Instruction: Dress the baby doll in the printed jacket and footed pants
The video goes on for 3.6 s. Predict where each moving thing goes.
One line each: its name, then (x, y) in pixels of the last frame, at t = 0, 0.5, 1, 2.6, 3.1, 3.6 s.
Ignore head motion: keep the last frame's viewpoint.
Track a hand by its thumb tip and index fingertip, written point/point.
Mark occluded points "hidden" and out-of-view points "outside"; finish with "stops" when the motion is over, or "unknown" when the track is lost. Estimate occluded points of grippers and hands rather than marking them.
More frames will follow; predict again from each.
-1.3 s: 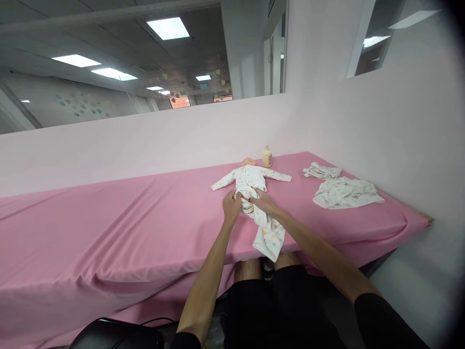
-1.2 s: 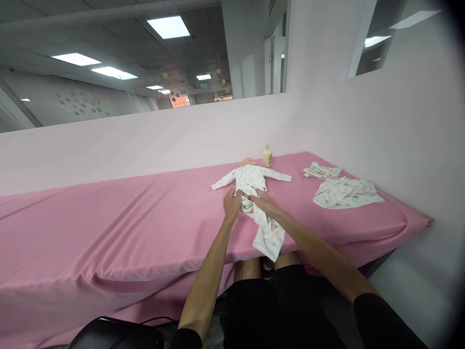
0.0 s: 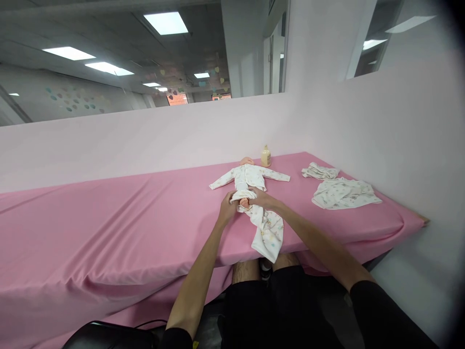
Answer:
white printed baby pants: (264, 228) (264, 228) (264, 230) (269, 229) (273, 218) (273, 217)
left hand: (238, 201)/(238, 192) (239, 195)/(240, 190) (238, 208)/(235, 196) (265, 206)/(251, 203) (257, 180)/(252, 186) (253, 180)/(253, 184)
right hand: (247, 204)/(245, 190) (248, 199)/(247, 190) (259, 215)/(257, 205) (276, 222)/(276, 225) (282, 208)/(282, 212) (259, 190)/(256, 189)

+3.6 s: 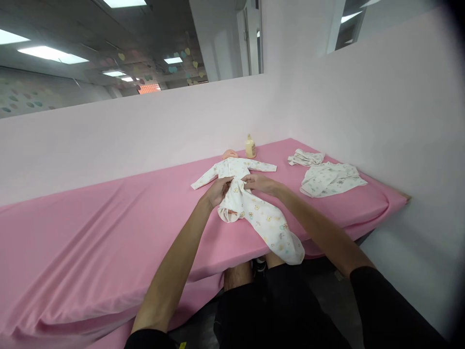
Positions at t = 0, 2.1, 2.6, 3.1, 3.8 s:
white printed baby pants: (260, 215) (256, 190) (260, 191) (262, 192) (253, 191)
right hand: (243, 188)/(239, 186) (285, 174)/(283, 174) (283, 175)/(282, 174) (279, 171)/(279, 169) (294, 194)/(291, 191)

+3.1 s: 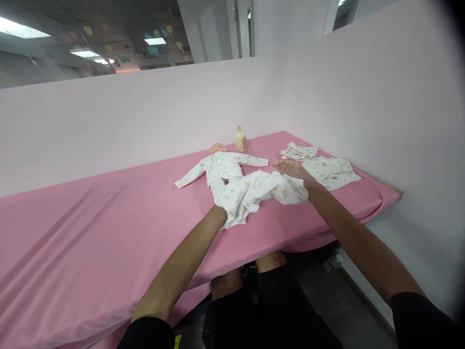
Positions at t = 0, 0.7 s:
white printed baby pants: (253, 192) (243, 192)
left hand: (209, 175)/(225, 174) (211, 205)/(226, 201)
right hand: (273, 169)/(272, 167) (288, 194)/(285, 190)

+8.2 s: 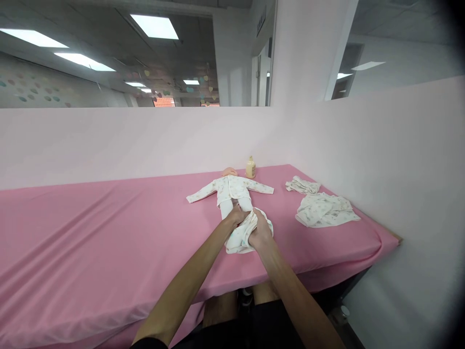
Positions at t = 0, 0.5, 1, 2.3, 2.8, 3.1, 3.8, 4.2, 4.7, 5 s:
white printed baby pants: (243, 236) (248, 235) (249, 238) (249, 237) (247, 230) (247, 232) (246, 230) (248, 230) (245, 225) (251, 229)
left hand: (257, 215)/(251, 211) (256, 233)/(256, 216) (250, 221)/(254, 223) (248, 228)/(246, 216) (245, 216)/(246, 203) (246, 221)/(250, 207) (230, 225)/(232, 216) (237, 238)/(238, 225) (234, 240)/(236, 233) (246, 242)/(236, 241)

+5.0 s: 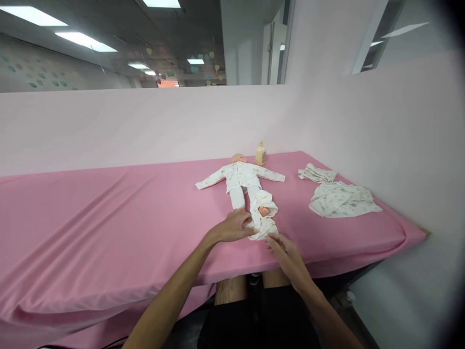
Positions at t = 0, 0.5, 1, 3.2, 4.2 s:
white printed baby pants: (262, 217) (263, 214) (263, 212) (258, 212) (258, 209)
left hand: (257, 230)/(247, 229) (257, 220)/(256, 211) (267, 225)/(265, 203) (251, 207)/(251, 204) (251, 225)/(245, 198)
right hand: (269, 237)/(266, 234) (275, 236)/(270, 226) (280, 229)/(273, 220) (251, 216)/(251, 210) (261, 202)/(248, 200)

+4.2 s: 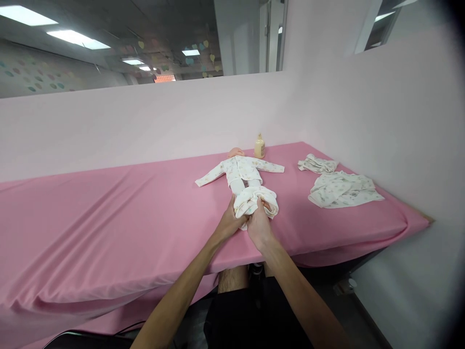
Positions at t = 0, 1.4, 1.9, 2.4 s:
left hand: (249, 218)/(243, 192) (239, 205)/(243, 206) unknown

